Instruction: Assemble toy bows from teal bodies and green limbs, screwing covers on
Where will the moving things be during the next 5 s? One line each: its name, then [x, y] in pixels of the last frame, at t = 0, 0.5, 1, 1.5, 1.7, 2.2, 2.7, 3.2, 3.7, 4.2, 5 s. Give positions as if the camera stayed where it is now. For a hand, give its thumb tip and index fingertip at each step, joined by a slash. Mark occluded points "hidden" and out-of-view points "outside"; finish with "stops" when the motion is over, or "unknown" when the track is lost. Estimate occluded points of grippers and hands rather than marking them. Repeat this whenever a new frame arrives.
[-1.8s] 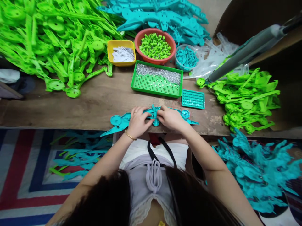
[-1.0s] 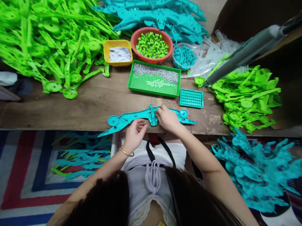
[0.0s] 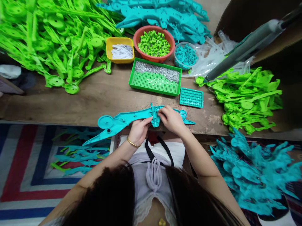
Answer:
left hand: [155, 117]/[153, 116] [155, 117]/[152, 112] [155, 119]/[152, 113] [155, 119]/[152, 113] [156, 120]/[152, 113] [156, 119]/[153, 116] [149, 117]/[147, 116] [144, 113]/[144, 114] [137, 113]/[139, 114] [129, 109]/[131, 109] [80, 102]/[83, 103]
right hand: [159, 114]/[158, 115] [158, 114]/[157, 115] [158, 114]/[157, 115] [160, 111]/[159, 112] [160, 111]/[159, 112] [158, 113]/[158, 114] [156, 115]/[155, 116] [158, 118]/[156, 111] [157, 118]/[153, 118] [179, 95]/[176, 99] [182, 116]/[180, 112]

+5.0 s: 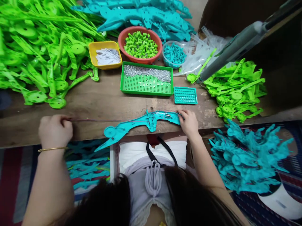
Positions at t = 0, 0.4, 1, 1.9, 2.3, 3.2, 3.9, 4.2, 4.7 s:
teal toy bow body: [151, 121] [153, 121] [151, 120] [157, 109] [164, 116] [166, 119] [166, 115] [160, 112] [160, 112]
green limb half with round hub: [71, 87] [71, 87] [71, 87] [69, 88] [77, 101] [108, 119] [110, 116] stops
left hand: [69, 117]/[73, 117] [139, 127]/[141, 118] [123, 137]/[119, 131] [64, 94]/[41, 87] [74, 113]/[71, 113] [132, 126]/[132, 116] [132, 126]/[130, 117] [113, 121]/[113, 118] [101, 118]/[102, 118]
right hand: [179, 115]/[177, 111] [195, 105]/[191, 104] [106, 116]/[106, 111] [139, 106]/[140, 108] [146, 113]/[147, 114] [149, 112]/[150, 113] [146, 112]/[146, 112] [128, 117]/[129, 119] [116, 119]/[118, 121]

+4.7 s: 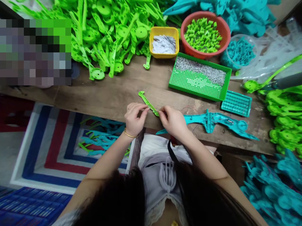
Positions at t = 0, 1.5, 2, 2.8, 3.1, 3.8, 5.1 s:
green limb half with round hub: [153, 108] [153, 106] [153, 107] [155, 107] [154, 112] [153, 113] [153, 116]
left hand: [148, 108]/[148, 108] [146, 102]/[147, 103] [146, 102]/[146, 105] [151, 111]/[157, 106] [151, 116]/[157, 109] [151, 116]/[157, 110] [154, 113]/[155, 113]

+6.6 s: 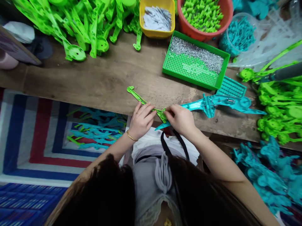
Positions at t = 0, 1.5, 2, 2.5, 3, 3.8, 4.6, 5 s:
left hand: [153, 117]/[158, 114] [177, 122]/[176, 113] [176, 122]/[176, 112] [176, 122]/[176, 113] [176, 121]/[176, 112] [174, 118]/[176, 106] [143, 104]/[141, 96] [147, 105]/[145, 98]
right hand: [164, 112]/[164, 113] [178, 112]/[177, 113] [184, 108]/[184, 109] [190, 107]/[188, 107] [194, 107]/[192, 107] [225, 96]/[223, 95] [265, 50]/[265, 50] [193, 110]/[192, 103]

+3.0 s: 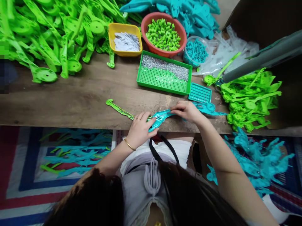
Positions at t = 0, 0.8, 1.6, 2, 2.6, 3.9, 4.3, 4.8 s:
green limb half with round hub: [127, 115] [128, 112] [132, 116] [132, 116] [131, 115] [132, 114] [131, 113] [134, 116]
translucent plastic blade insert: hidden hidden hidden [182, 76] [140, 108] [126, 115] [125, 114] [131, 119]
left hand: [157, 128]/[156, 119] [153, 124]/[154, 114] [122, 116]/[119, 109] [122, 117]/[122, 111] [137, 124]/[139, 119] [108, 104]/[113, 100] [114, 104]/[113, 98] [123, 109]/[123, 104]
right hand: [170, 112]/[170, 113] [191, 100]/[190, 99] [215, 61]/[216, 61] [168, 115]/[167, 109] [151, 118]/[150, 113] [134, 127]/[132, 118] [132, 126]/[130, 117] [142, 126]/[145, 116]

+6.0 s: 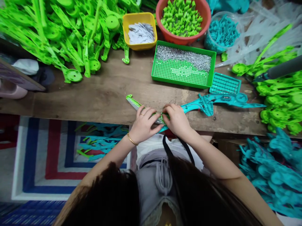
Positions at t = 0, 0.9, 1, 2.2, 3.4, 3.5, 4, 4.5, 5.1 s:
green limb cover: hidden hidden hidden hidden [155, 101] [148, 109] [149, 111] stops
left hand: [162, 125]/[162, 117] [164, 124]/[162, 117] [164, 125]/[162, 118] [91, 51]/[81, 41] [114, 93]/[115, 90] [120, 96]/[123, 96] [129, 96]/[129, 97] [130, 99]/[130, 99] [142, 105]/[135, 102]
right hand: [163, 114]/[162, 114] [174, 113]/[174, 113] [174, 113]/[174, 113] [187, 113]/[186, 110] [171, 116]/[169, 106] [162, 121]/[160, 112] [160, 123]/[159, 114] stops

